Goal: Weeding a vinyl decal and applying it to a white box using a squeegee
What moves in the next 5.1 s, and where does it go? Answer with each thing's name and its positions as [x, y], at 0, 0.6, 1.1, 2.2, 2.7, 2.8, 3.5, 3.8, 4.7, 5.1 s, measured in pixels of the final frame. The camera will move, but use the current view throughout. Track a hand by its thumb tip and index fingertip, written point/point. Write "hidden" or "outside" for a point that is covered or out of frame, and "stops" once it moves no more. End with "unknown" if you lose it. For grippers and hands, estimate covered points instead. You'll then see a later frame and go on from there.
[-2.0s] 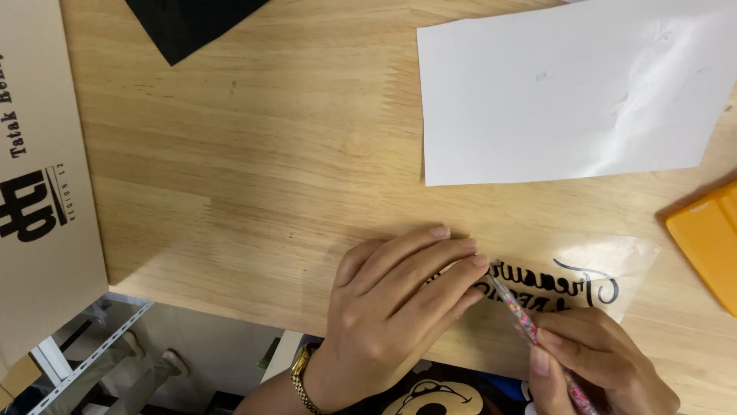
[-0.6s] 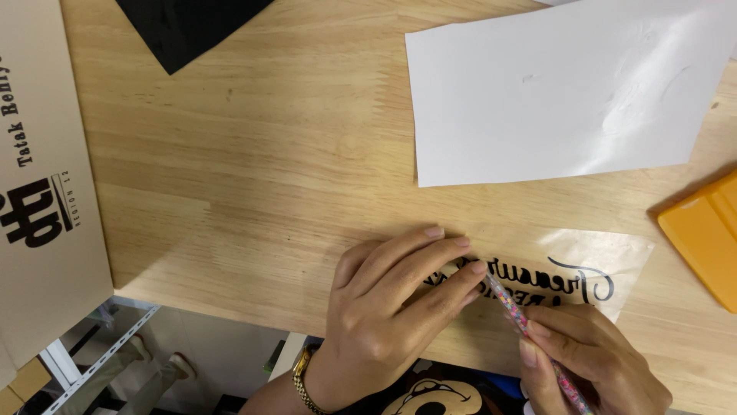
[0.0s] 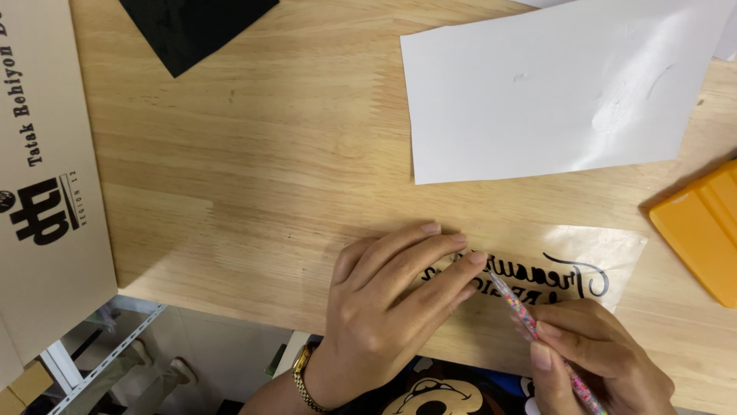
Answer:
colorful patterned weeding pen: [539, 335] [723, 396] hidden [574, 397] [550, 407] [550, 407] [554, 407] [563, 409] [573, 411] [576, 414]
left hand: [471, 269]/[479, 260] [475, 280]/[475, 256] [450, 290]/[464, 261] [479, 301]/[481, 312] [517, 308]/[537, 316] [514, 305]/[538, 317] [514, 305]/[537, 318] [505, 298]/[536, 314] [524, 309]/[542, 306] [523, 311]/[541, 312]
right hand: [540, 337]/[536, 321] outside/[730, 407] outside [548, 377]/[567, 382] [513, 370]/[539, 382] [512, 370]/[539, 382] [517, 361]/[544, 379] [531, 369]/[554, 385] [538, 368]/[560, 383] [542, 363]/[561, 382]

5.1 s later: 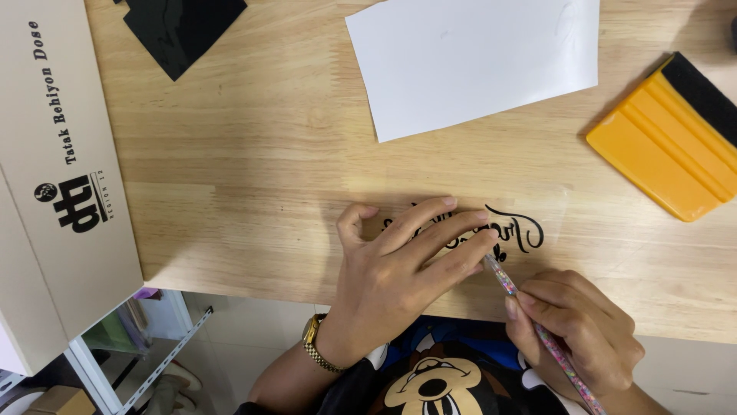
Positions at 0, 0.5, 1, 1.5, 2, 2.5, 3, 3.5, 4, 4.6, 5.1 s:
colorful patterned weeding pen: [541, 332] [554, 334] [552, 334] [552, 332] [554, 332] [556, 334] [556, 335] [557, 336] [555, 335] [563, 334] [564, 335]
left hand: [478, 241]/[491, 237] [483, 239]/[488, 244] [488, 245]/[478, 254] [485, 248]/[474, 250] [488, 247]/[475, 251] [485, 250]/[483, 239] [486, 253]/[482, 256] [483, 252]/[478, 245] [483, 250]/[472, 252] [484, 250]/[473, 257] [485, 251]/[480, 243]

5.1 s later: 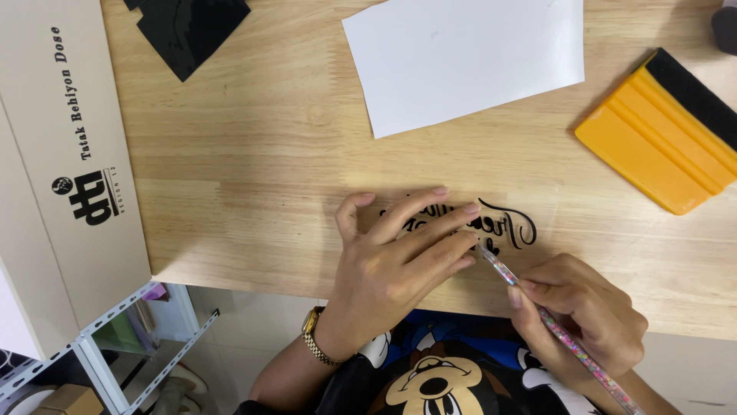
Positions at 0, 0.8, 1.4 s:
colorful patterned weeding pen: [555, 326] [546, 325] [575, 331]
right hand: [509, 285]/[528, 295] [500, 285]/[517, 291] [528, 302]/[541, 300]

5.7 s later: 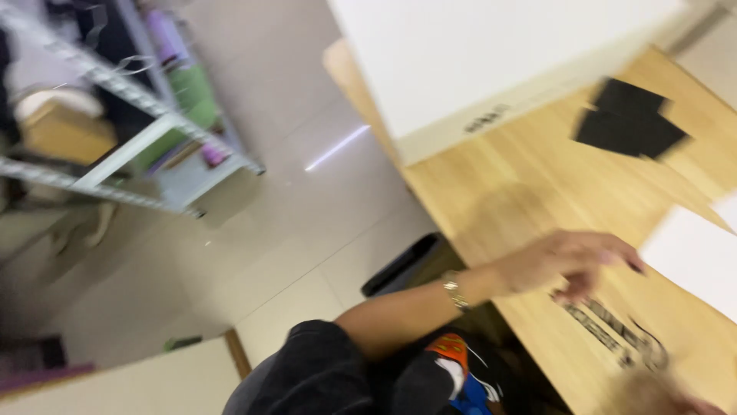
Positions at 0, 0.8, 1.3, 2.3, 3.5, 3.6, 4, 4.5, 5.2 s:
colorful patterned weeding pen: hidden outside outside outside outside outside outside outside [634, 397]
left hand: [612, 261]/[639, 270] [581, 375]/[689, 310] [594, 388]/[683, 284] [579, 381]/[666, 269] [606, 342]/[691, 396] [602, 311]/[701, 332] [586, 298]/[615, 258] [565, 333]/[651, 279] [622, 333]/[644, 300]
right hand: [705, 384]/[698, 374] outside [604, 410]/[643, 414] [610, 397]/[631, 412] [678, 401]/outside [676, 412]/outside outside outside [607, 364]/[629, 375]

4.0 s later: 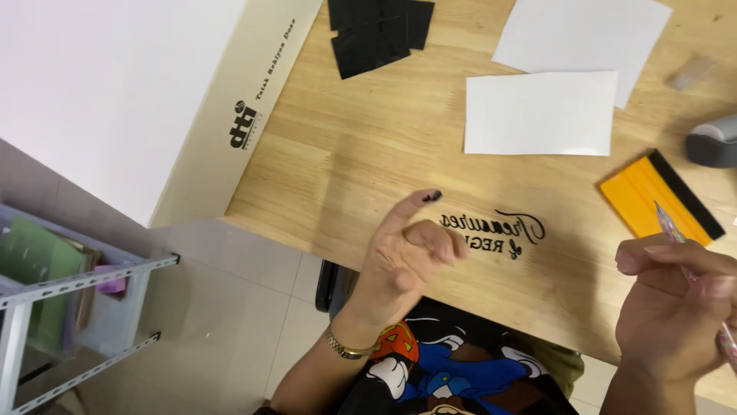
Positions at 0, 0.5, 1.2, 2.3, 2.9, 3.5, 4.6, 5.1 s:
colorful patterned weeding pen: [698, 282] [628, 292] [542, 304] [516, 286] [514, 286] [515, 284] [519, 284] [514, 288]
left hand: [408, 284]/[437, 194] [400, 345]/[435, 242] [504, 243]/[501, 202] [494, 223]/[501, 194] [493, 226]/[500, 194] [496, 229]/[499, 194] stops
right hand: [722, 280]/[657, 257] [652, 269]/[631, 248] [510, 280]/[529, 283] [499, 266]/[508, 270] [499, 267]/[504, 269] [500, 267]/[509, 271] [499, 270]/[513, 273] [502, 267]/[505, 272]

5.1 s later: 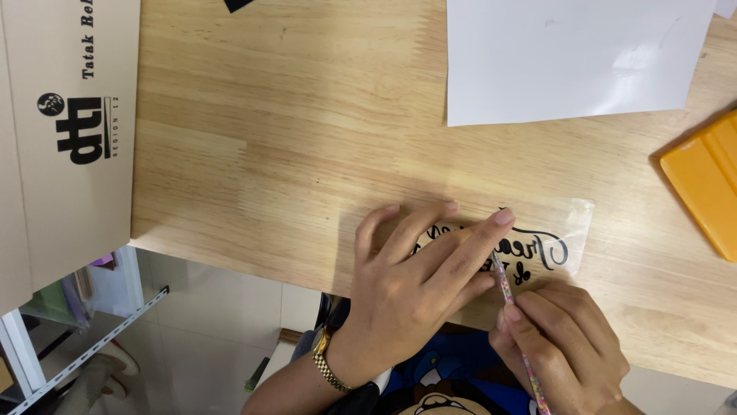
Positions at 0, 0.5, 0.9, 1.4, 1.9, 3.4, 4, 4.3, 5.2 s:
colorful patterned weeding pen: [521, 339] [525, 340] [523, 339] [523, 338] [527, 338] [531, 343] [536, 344] [532, 341] [531, 337]
left hand: [501, 262]/[503, 215] [500, 259]/[506, 218] [502, 262]/[506, 218] [501, 263]/[506, 238] [500, 265]/[505, 231] [503, 263]/[494, 256] [501, 260]/[501, 252] [498, 261]/[497, 245] [498, 257]/[490, 248]
right hand: [504, 304]/[509, 311] [508, 305]/[517, 317] [509, 307]/[513, 314] [506, 300]/[510, 307] [507, 304]/[516, 311] [506, 302]/[516, 311] [510, 308]/[523, 312] stops

